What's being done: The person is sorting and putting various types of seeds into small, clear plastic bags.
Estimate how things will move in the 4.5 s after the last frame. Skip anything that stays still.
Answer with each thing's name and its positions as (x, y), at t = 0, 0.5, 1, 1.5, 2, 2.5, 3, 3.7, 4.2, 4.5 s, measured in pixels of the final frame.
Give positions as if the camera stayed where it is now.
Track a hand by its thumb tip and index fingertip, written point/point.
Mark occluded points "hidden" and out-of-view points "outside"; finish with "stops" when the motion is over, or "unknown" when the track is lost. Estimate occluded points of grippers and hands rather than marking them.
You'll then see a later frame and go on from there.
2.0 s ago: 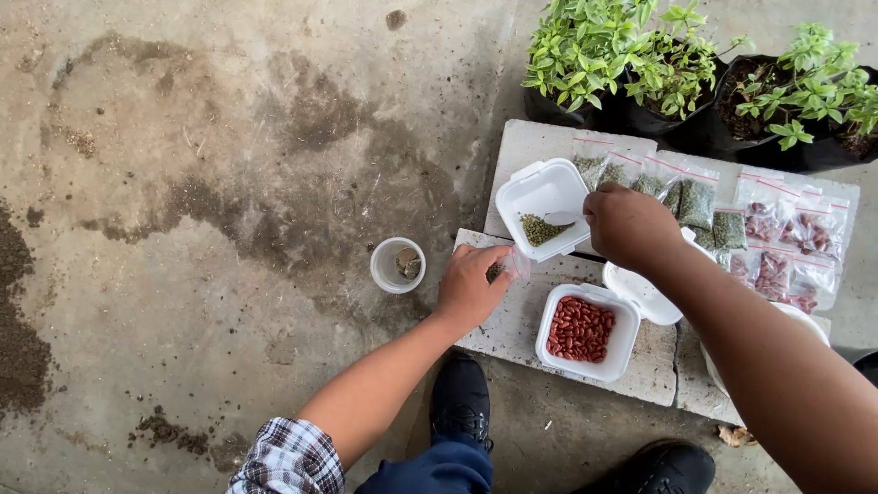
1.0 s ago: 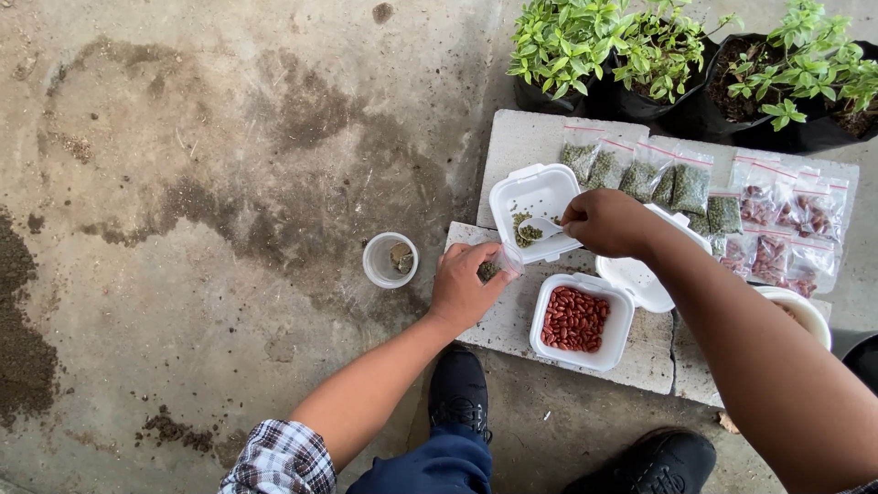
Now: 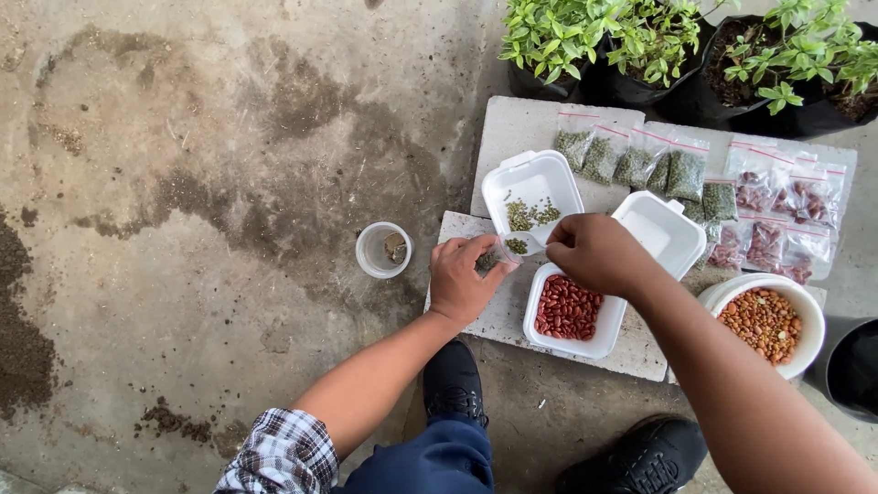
small translucent plastic spoon: (531, 244) (519, 253) (547, 194) (541, 208) (546, 208) (539, 221) (543, 231) (538, 247) (517, 250) (514, 262)
right hand: (549, 251)/(552, 253) (532, 261)/(536, 260) (561, 198)/(563, 196) (568, 221)/(567, 219) (568, 212)/(569, 211) (557, 223)/(560, 225) (564, 234)/(563, 234) (564, 246)/(561, 245) (532, 253)/(538, 261) (528, 268)/(536, 268)

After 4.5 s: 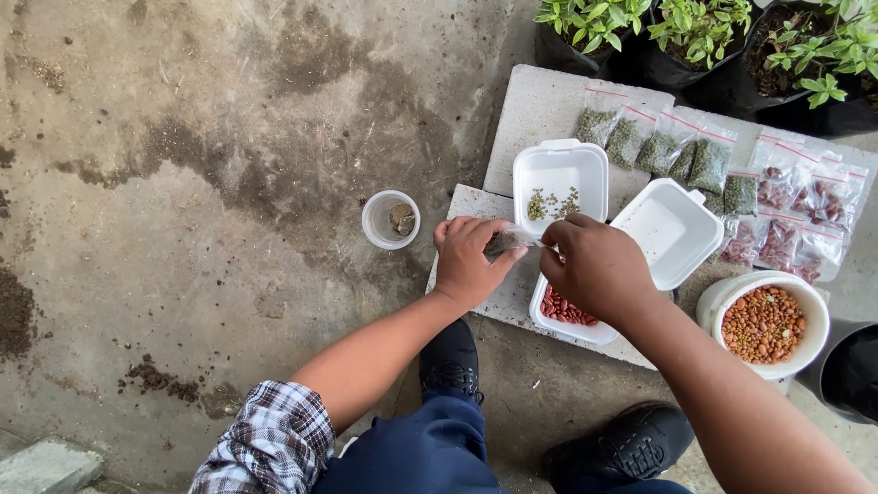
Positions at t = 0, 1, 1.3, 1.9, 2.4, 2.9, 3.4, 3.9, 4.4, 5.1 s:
small translucent plastic spoon: (531, 242) (582, 197) (573, 199) (577, 215) (578, 197) (565, 212) (555, 218) (553, 219) (560, 222) (536, 237)
left hand: (522, 253)/(508, 226) (501, 241)/(504, 227) (510, 247)/(507, 224) (512, 245)/(507, 225) (509, 243)/(507, 224) (509, 243)/(511, 226) (507, 243)/(510, 224) (510, 244)/(509, 224) (513, 246)/(510, 226) (518, 247)/(509, 226)
right hand: (545, 249)/(552, 249) (595, 208)/(593, 202) (593, 219)/(595, 214) (589, 244)/(598, 238) (601, 209)/(601, 202) (593, 215)/(587, 212) (579, 225)/(574, 219) (579, 227)/(576, 221) (590, 230)/(585, 224) (551, 247)/(554, 247)

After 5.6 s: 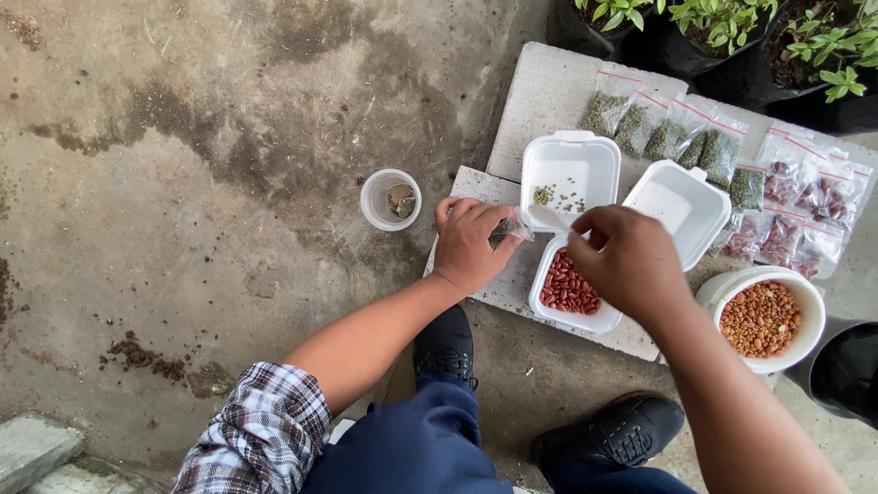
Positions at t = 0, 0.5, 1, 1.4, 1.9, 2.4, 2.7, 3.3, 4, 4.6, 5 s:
small translucent plastic spoon: (554, 221) (576, 186) (564, 195) (565, 207) (563, 211) (560, 212) (561, 212) (563, 213) (542, 234) (586, 187) (566, 181)
right hand: (570, 237)/(573, 236) (598, 194)/(595, 188) (591, 199)/(587, 194) (591, 208)/(586, 203) (590, 210)/(584, 206) (589, 210)/(582, 204) (589, 211)/(582, 204) (591, 216)/(584, 210) (556, 246)/(559, 243) (605, 201)/(606, 195) (588, 185)/(582, 181)

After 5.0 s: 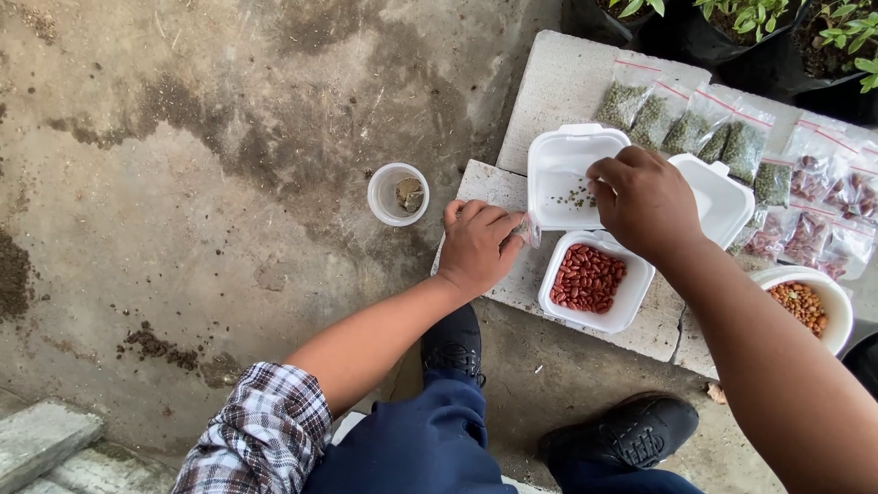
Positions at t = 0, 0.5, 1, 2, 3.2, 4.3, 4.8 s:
small clear zip bag of green mung beans: (523, 231) (522, 233) (524, 233) (535, 249) stops
small translucent plastic spoon: (578, 177) (600, 185) (599, 204) (602, 204) (580, 203) stops
left hand: (519, 235)/(522, 220) (521, 236)/(522, 220) (524, 236)/(525, 219) (530, 243)/(538, 237) stops
right hand: (600, 181)/(594, 177) (621, 206)/(623, 198) (612, 231)/(616, 225) (614, 227)/(626, 233) (606, 216)/(604, 209) (603, 194)/(601, 200) (600, 197)/(594, 198)

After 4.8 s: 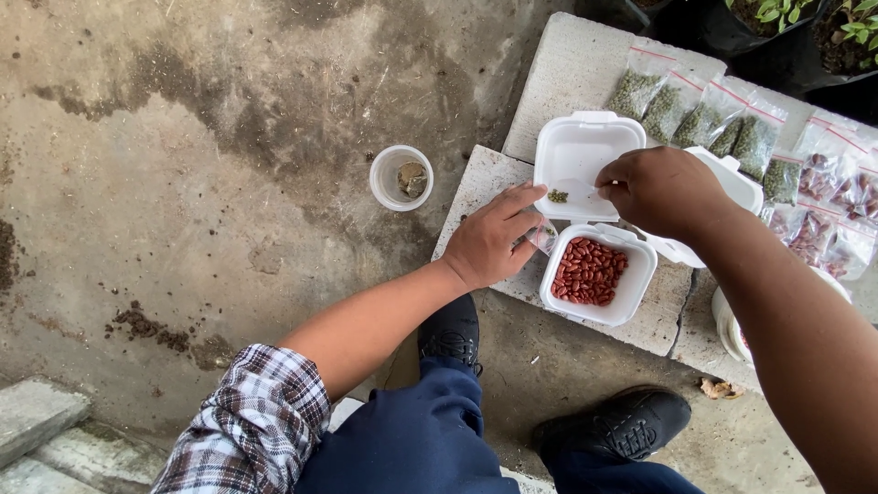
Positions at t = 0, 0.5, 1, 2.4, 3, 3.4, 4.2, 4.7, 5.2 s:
small clear zip bag of green mung beans: (540, 237) (540, 233) (539, 233) (521, 222) (521, 223) (520, 222) (515, 211) (526, 189) outside
small translucent plastic spoon: (582, 192) (572, 195) (570, 195) (567, 212) (566, 220) (553, 227) (606, 181) (606, 182) hidden
left hand: (537, 231)/(541, 223) (539, 228)/(541, 220) (537, 231)/(539, 221) (529, 224)/(524, 213) (529, 226)/(524, 215) (528, 232)/(522, 213) (525, 219)/(518, 207) (539, 200)/(530, 190) outside
right hand: (609, 188)/(601, 189) (602, 196)/(595, 193) (601, 199)/(595, 190) (595, 222)/(592, 219) (588, 226)/(590, 227) (565, 237)/(578, 239) (617, 206)/(619, 197) (629, 199)/(630, 184) outside/(827, 414)

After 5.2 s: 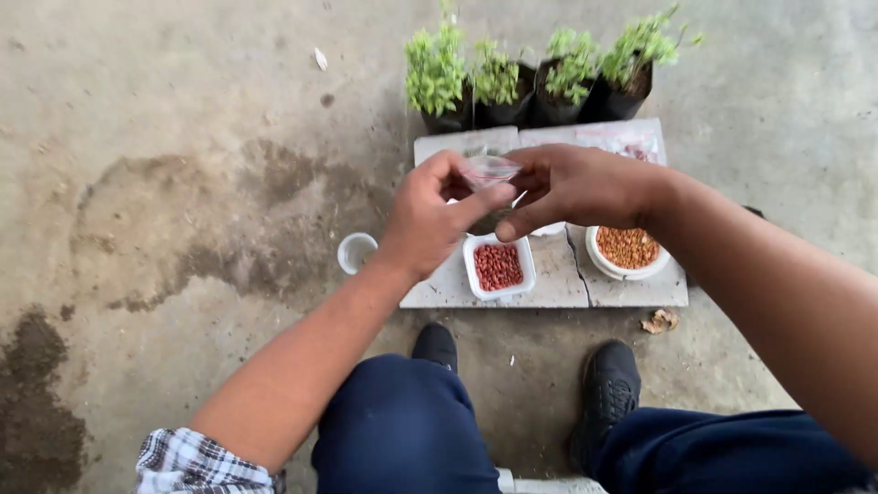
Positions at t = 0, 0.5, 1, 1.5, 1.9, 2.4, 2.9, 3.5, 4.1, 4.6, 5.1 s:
small clear zip bag of green mung beans: (488, 189) (598, 213) (577, 200) (584, 204) (584, 211) (575, 206) (587, 206) (613, 211) (609, 222) (587, 215) (598, 215)
left hand: (510, 189)/(480, 186) (600, 184)/(586, 198) (620, 201)/(593, 175) (608, 244)/(597, 188) (586, 174)/(592, 177) (593, 177)/(589, 172) (645, 195)/(632, 187) (651, 229)/(632, 196) (616, 181)/(615, 202) (593, 172)/(584, 187) (626, 232)/(605, 195)
right hand: (488, 240)/(467, 192) (561, 268)/(565, 236) (582, 187)/(586, 175) (613, 195)/(610, 184) (596, 188)/(603, 174) (590, 182)/(594, 167) (610, 163)/(614, 160) (634, 182)/(632, 178) (628, 179)/(637, 172) (614, 176)/(617, 171) (624, 169)/(628, 168)

